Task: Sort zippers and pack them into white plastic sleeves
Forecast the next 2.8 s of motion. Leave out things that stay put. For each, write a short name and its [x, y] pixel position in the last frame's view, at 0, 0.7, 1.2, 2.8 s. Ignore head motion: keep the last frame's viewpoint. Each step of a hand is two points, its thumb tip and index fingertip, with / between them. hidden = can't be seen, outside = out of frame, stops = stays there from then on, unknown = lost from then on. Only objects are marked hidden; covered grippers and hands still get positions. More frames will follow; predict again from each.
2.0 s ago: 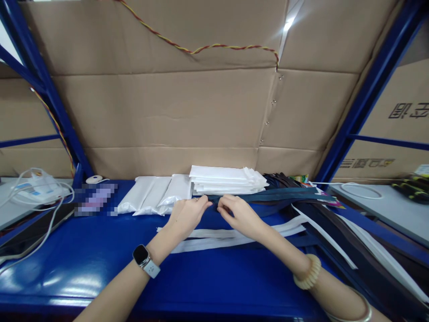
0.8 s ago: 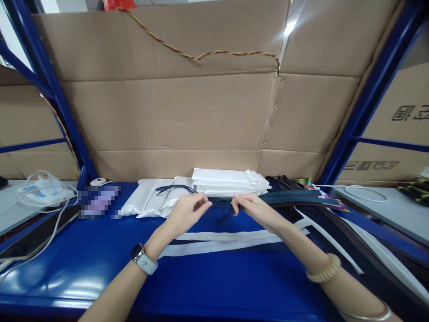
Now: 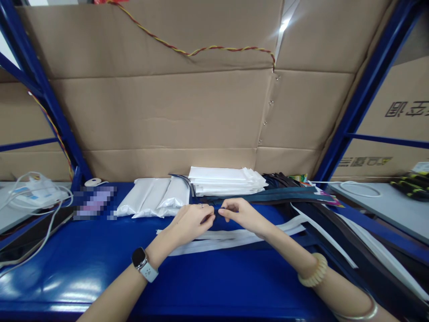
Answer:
navy blue zipper: [217, 212] [190, 204] [231, 231] [241, 198]
left hand: [212, 216]/[209, 223] [174, 191]/[169, 200] [209, 210]/[206, 222] [186, 196]/[180, 204]
right hand: [219, 212]/[223, 218] [288, 165]/[287, 169] [219, 199]/[210, 222] [256, 201]/[264, 209]

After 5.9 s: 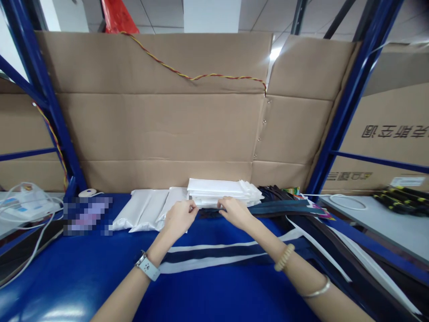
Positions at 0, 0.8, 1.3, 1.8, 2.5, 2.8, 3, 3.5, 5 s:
teal zipper: [269, 208] [264, 210] [267, 211] [266, 212] [264, 212] [263, 214] [227, 213] [206, 199] [216, 219]
left hand: [199, 207]/[199, 214] [205, 210]/[204, 215] [206, 209]/[204, 217] [203, 207]/[202, 216] [210, 204]/[204, 216] [203, 197]/[197, 209] [186, 187]/[183, 198] [125, 182]/[124, 190] [214, 220]/[205, 229]
right hand: [222, 209]/[220, 209] [215, 213]/[214, 215] [209, 213]/[207, 222] [211, 212]/[213, 220] [215, 212]/[223, 217] [217, 214]/[225, 219] [222, 211]/[230, 216] [250, 207]/[256, 213] [219, 212]/[231, 209]

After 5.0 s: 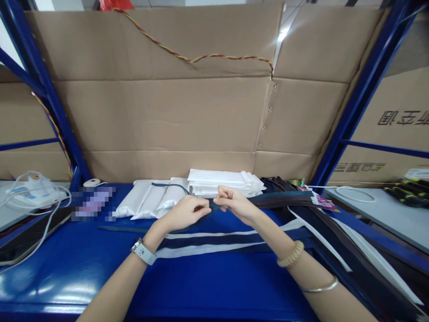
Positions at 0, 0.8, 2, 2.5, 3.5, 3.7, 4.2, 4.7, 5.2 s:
teal zipper: [213, 207] [233, 217] [228, 238] stops
dark brown zipper: [268, 204] [268, 204] [260, 203] [256, 204] [253, 202] [224, 191] [208, 186] [214, 196] [215, 197]
left hand: [210, 209]/[202, 218] [160, 226]/[143, 233] [201, 195]/[204, 193] [207, 189]/[210, 186] [211, 194]/[220, 190] [191, 179]/[195, 177] [145, 170]/[140, 163] [218, 200]/[215, 206] [219, 200]/[220, 208]
right hand: [216, 201]/[229, 198] [311, 204]/[322, 205] [217, 208]/[215, 211] [218, 211]/[212, 208] [219, 194]/[219, 203] [229, 190]/[230, 201] [251, 185]/[255, 195] [219, 191]/[224, 208] [218, 196]/[230, 199]

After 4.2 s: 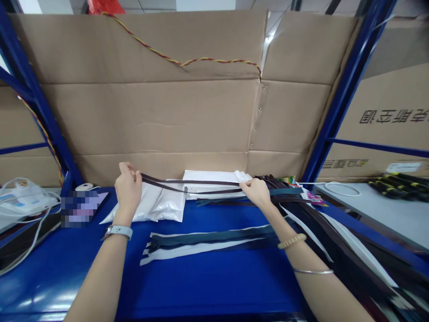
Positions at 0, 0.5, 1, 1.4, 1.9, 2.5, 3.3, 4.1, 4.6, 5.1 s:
dark brown zipper: [201, 186] [207, 196] [208, 197] [217, 190] [219, 208] [216, 239] stops
teal zipper: [275, 192] [275, 192] [275, 192] [275, 192] [275, 192] [275, 192] [257, 197] [250, 202] [247, 202] [211, 185]
left hand: [138, 173]/[133, 166] [211, 200]/[209, 206] [211, 200]/[213, 208] [190, 198]/[183, 206] [149, 219]/[141, 229] [178, 211]/[174, 217] [201, 205]/[201, 199] [203, 196]/[201, 202] [204, 196]/[202, 203] [158, 170]/[156, 184]
right hand: [243, 184]/[247, 194] [212, 191]/[217, 207] [210, 196]/[223, 198] [238, 180]/[247, 178] [283, 191]/[295, 190] [243, 198]/[241, 198] [218, 202]/[214, 203] [204, 204]/[203, 211] [207, 200]/[216, 207] unknown

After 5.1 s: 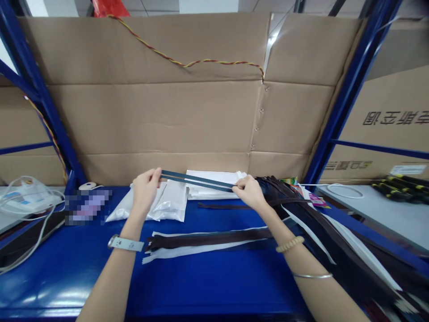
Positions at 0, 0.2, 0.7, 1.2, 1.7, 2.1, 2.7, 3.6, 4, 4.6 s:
teal zipper: [214, 184] [198, 182] [204, 207] [209, 200] [210, 203] [208, 206] [208, 200] [216, 195] [216, 192] [220, 237]
left hand: [161, 170]/[159, 184] [131, 167]/[130, 177] [155, 170]/[161, 179] [214, 201]/[211, 208] [213, 203]/[212, 215] [208, 199]/[203, 213] [202, 201]/[201, 205] [182, 181]/[180, 187] [135, 181]/[133, 185] [151, 237]/[148, 241]

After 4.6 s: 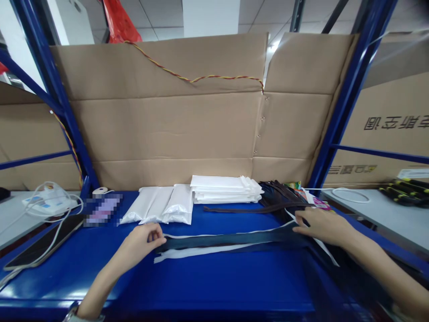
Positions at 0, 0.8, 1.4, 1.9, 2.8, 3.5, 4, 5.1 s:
dark brown zipper: [258, 211] [262, 213] [261, 216] [257, 216] [209, 188] [215, 203] [216, 204] [230, 241]
left hand: [163, 237]/[160, 241] [205, 214]/[210, 207] [205, 205]/[206, 208] [209, 206]/[211, 211] [151, 181]/[154, 187] [217, 207]/[214, 212] [214, 206]/[214, 212] [158, 237]/[153, 242]
right hand: [296, 224]/[304, 224] [223, 210]/[219, 212] [215, 208]/[215, 210] [215, 208]/[215, 215] [253, 191]/[259, 200] [224, 193]/[226, 210] [217, 204]/[230, 206] [288, 227]/[289, 220]

